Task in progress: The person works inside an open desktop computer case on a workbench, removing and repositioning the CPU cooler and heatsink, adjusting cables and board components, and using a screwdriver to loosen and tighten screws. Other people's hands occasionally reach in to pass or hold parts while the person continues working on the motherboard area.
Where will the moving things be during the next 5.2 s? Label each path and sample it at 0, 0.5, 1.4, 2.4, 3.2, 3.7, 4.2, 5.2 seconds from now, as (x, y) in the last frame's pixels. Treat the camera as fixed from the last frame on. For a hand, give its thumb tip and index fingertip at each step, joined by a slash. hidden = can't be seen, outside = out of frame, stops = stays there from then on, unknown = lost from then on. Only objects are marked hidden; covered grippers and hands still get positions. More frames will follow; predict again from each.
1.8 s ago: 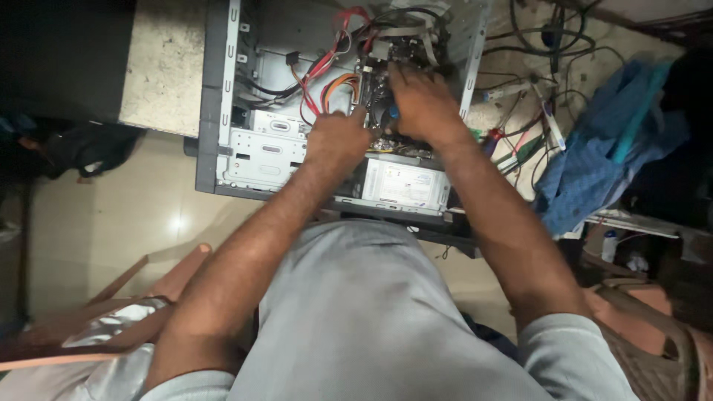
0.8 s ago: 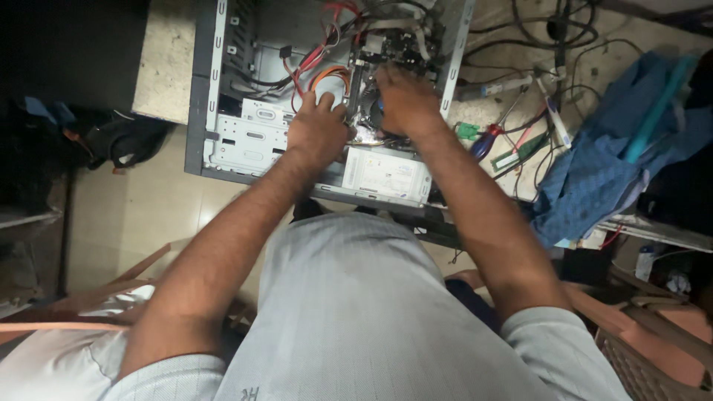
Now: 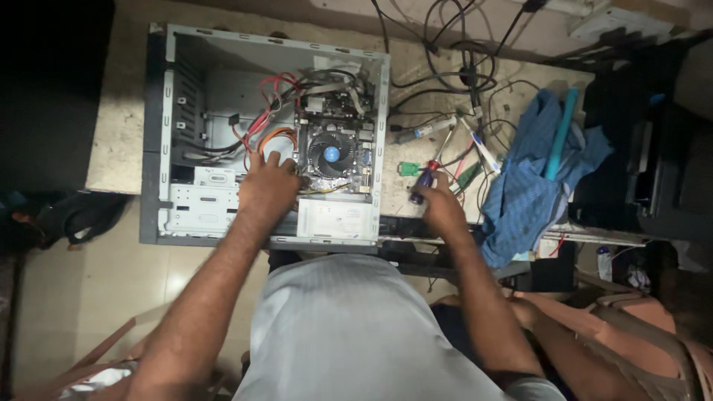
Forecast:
screwdriver with purple and red handle: (431, 167) (463, 167) (391, 137) (381, 133) (378, 117) stops
left hand: (292, 188)/(296, 186) (307, 179)/(324, 165) (346, 172)/(360, 157) (342, 172)/(361, 158) (338, 172)/(357, 157) (339, 169)/(359, 153) (335, 172)/(341, 168) (330, 169)/(353, 148)
right hand: (431, 206)/(416, 192) (457, 195)/(459, 180) (414, 143)/(419, 123) (404, 133)/(410, 114) (377, 118)/(391, 85) (387, 119)/(391, 83) (390, 111)/(396, 74) (384, 111)/(394, 73)

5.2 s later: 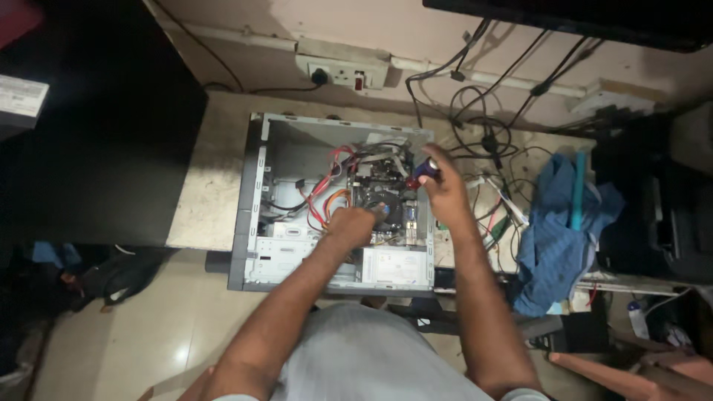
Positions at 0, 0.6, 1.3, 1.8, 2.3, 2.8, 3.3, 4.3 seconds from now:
screwdriver with purple and red handle: (416, 179) (417, 176) (422, 181) (418, 200) (391, 220) (383, 219) (370, 205) (366, 205)
left hand: (363, 227)/(383, 209) (366, 226)/(379, 212) (371, 211)/(378, 209) (368, 216)/(377, 194) (368, 220)/(376, 197) (369, 202)/(375, 195) (366, 203)/(364, 197) (355, 216)/(355, 200)
right hand: (416, 176)/(423, 147) (413, 176)/(418, 147) (418, 179)/(430, 154) (423, 203)/(439, 177) (396, 224)/(405, 201) (384, 225)/(392, 201) (376, 213)/(379, 187) (370, 216)/(367, 190)

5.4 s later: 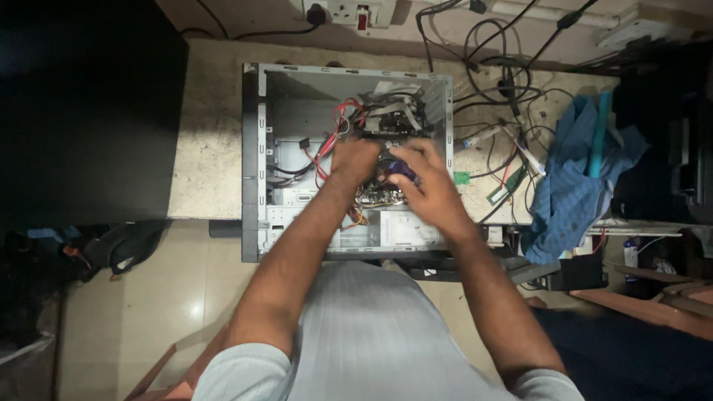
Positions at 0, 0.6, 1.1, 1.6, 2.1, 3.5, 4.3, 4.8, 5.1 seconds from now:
screwdriver with purple and red handle: (388, 169) (385, 178) (391, 172) (390, 178) (384, 177) (390, 179) (385, 185) (390, 180) (389, 179)
left hand: (375, 162)/(378, 153) (372, 171)/(378, 151) (373, 179)/(378, 152) (377, 173)/(376, 153) (379, 158)/(378, 152) (377, 179)/(380, 149) stops
right hand: (397, 179)/(396, 151) (387, 189)/(386, 159) (399, 179)/(393, 147) (377, 181)/(382, 152) (387, 186)/(373, 159) (394, 189)/(386, 160) (391, 196)/(384, 172) stops

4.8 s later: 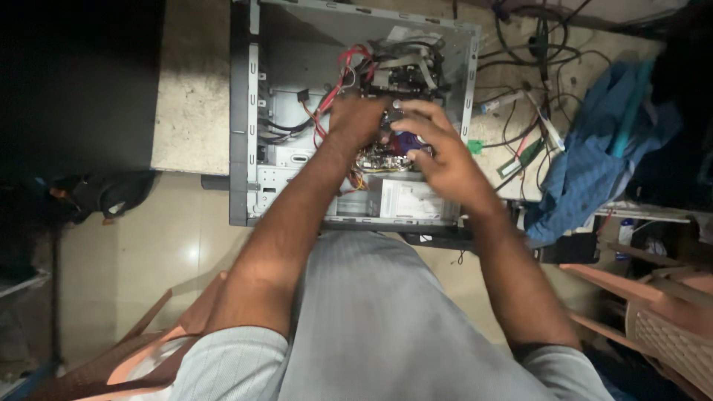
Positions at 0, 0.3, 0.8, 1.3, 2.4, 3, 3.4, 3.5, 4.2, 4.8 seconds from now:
right hand: (402, 158)/(395, 129) (400, 158)/(397, 130) (399, 141)/(404, 109) (395, 149)/(391, 118) (401, 137)/(401, 102) (394, 143)/(402, 111) (400, 149)/(395, 118) (399, 145)/(396, 117) (402, 142)/(403, 112) (402, 143)/(401, 114)

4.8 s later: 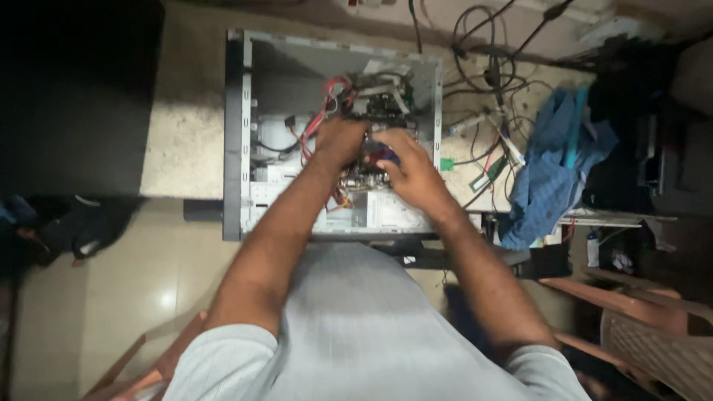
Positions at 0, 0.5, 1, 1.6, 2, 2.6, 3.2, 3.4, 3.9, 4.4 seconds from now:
screwdriver with purple and red handle: (377, 157) (426, 167) (422, 166) (422, 166) (421, 162) (415, 161) (419, 156) (422, 153) (421, 155) (425, 151)
right hand: (380, 165)/(377, 139) (429, 173)/(440, 148) (426, 174)/(436, 151) (424, 174)/(436, 151) (420, 168)/(431, 141) (412, 167)/(412, 141) (413, 158)/(424, 135) (417, 158)/(424, 130) (415, 161)/(423, 133) (416, 154)/(429, 126)

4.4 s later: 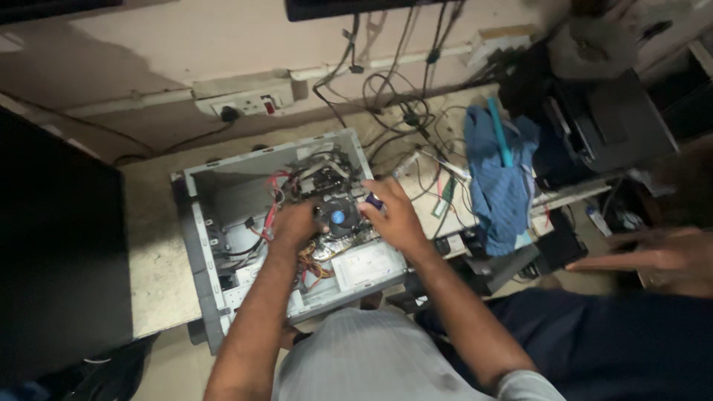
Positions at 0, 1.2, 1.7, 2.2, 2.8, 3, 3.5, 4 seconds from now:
screwdriver with purple and red handle: (369, 204) (363, 212) (361, 209) (359, 217) (362, 215) (368, 213) (364, 217) (359, 217)
right hand: (363, 209)/(363, 183) (364, 219)/(359, 191) (362, 215)/(356, 191) (362, 224)/(355, 198) (369, 222)/(359, 199) (371, 216)/(367, 191) (368, 222)/(365, 195) (365, 227)/(356, 204)

